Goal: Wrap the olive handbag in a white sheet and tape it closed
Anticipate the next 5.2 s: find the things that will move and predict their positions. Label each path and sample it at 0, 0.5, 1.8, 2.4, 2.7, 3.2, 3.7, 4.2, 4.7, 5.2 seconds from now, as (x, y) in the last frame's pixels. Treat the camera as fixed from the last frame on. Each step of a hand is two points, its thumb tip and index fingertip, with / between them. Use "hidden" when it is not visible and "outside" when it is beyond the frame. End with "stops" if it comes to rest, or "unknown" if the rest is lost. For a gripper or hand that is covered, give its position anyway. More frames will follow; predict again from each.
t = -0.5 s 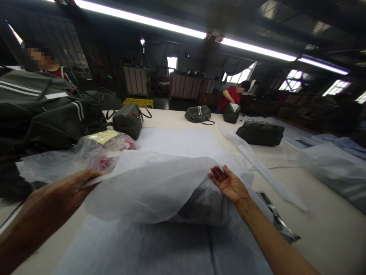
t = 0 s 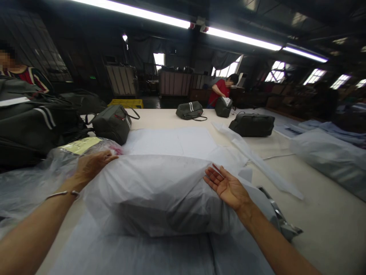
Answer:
olive handbag with white stripes: (169, 205) (169, 205) (155, 197) (167, 198) (177, 200) (179, 201) (175, 197) (177, 197) (181, 197) (186, 206)
white wrapping sheet: (163, 191) (161, 190) (157, 193) (173, 195) (190, 195) (197, 195) (199, 189) (202, 189) stops
right hand: (219, 168)/(215, 166) (216, 168)/(214, 163) (283, 238)/(277, 229) (286, 203)/(285, 202) (274, 187)/(266, 179) (297, 214)/(291, 214) (289, 215)/(286, 222) (288, 214)/(288, 217) (306, 231)/(311, 239) (274, 181)/(278, 187)

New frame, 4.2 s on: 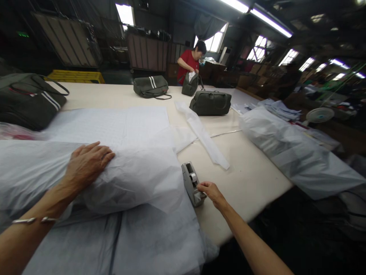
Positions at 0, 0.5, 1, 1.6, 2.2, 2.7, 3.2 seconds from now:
olive handbag with white stripes: (80, 187) (87, 186) (90, 194) (96, 187) (93, 187) (100, 191) (86, 189)
white wrapping sheet: (86, 180) (94, 178) (86, 179) (85, 164) (88, 161) (89, 178) (54, 189)
left hand: (111, 154)/(111, 153) (110, 156)/(109, 155) (110, 156)/(112, 157) (110, 157)/(105, 155) (109, 159)/(105, 154) (112, 155)/(108, 157) (93, 161)/(97, 149)
right hand: (198, 187)/(199, 189) (204, 199)/(209, 205) (186, 160)/(191, 165) (108, 150)/(113, 149) (115, 152)/(109, 152) (173, 128)/(173, 128) (92, 192)/(76, 179)

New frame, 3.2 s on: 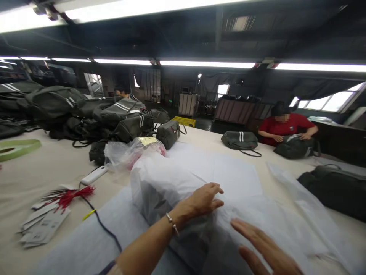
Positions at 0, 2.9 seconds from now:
olive handbag with white stripes: (192, 218) (159, 197)
white wrapping sheet: (192, 208) (163, 188)
right hand: (245, 251)/(236, 226) (170, 167)/(172, 169)

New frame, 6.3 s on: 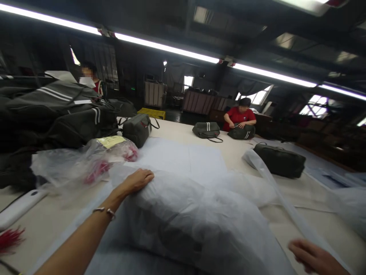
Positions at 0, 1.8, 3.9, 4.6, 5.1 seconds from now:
olive handbag with white stripes: (192, 222) (164, 212) outside outside outside
white wrapping sheet: (192, 212) (165, 205) outside outside outside
right hand: (265, 227)/(274, 238) (220, 176)/(219, 173) outside outside outside

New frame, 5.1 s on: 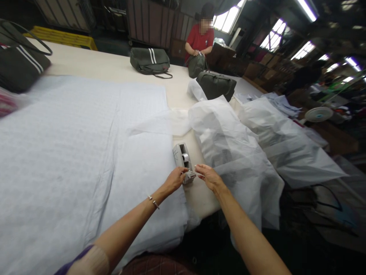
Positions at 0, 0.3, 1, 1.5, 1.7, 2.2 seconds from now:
right hand: (196, 167)/(197, 167) (198, 171)/(199, 170) (197, 172)/(198, 171) (196, 174)/(198, 172) (195, 177)/(198, 174) (195, 177)/(197, 172)

